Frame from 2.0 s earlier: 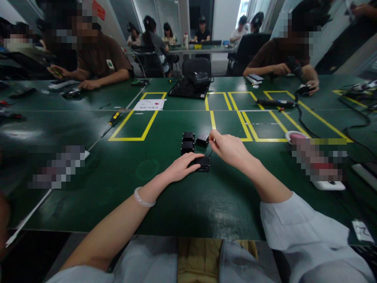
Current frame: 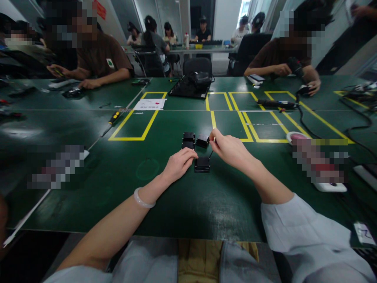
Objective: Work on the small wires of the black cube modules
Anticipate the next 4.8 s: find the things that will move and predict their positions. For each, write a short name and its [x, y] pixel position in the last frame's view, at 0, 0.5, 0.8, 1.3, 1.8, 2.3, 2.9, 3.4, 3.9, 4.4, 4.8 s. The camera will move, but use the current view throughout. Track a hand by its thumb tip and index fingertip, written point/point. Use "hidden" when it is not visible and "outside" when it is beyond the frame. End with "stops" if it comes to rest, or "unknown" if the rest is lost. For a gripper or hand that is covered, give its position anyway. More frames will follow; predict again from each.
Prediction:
left hand: [193, 158]/[198, 159] [190, 157]/[196, 160] [200, 165]/[206, 157] [200, 166]/[207, 160] stops

